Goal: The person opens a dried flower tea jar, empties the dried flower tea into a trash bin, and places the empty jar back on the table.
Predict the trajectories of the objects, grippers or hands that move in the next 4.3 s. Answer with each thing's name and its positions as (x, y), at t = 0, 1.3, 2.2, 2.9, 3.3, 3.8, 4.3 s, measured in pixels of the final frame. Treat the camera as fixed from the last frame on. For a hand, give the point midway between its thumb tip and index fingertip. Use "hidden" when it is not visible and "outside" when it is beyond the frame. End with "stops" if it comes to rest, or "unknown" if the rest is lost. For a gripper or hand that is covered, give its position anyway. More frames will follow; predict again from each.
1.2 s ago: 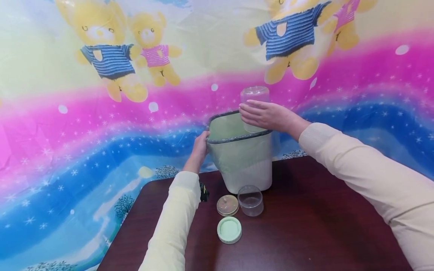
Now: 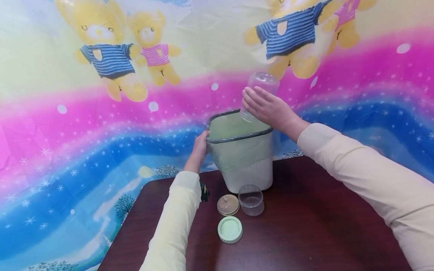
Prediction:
tall clear plastic jar: (258, 98) (281, 105) (290, 147) (280, 179) (279, 188) (277, 191) (276, 193)
right hand: (256, 101) (286, 108) (291, 147) (281, 180) (281, 189) (280, 194) (279, 195)

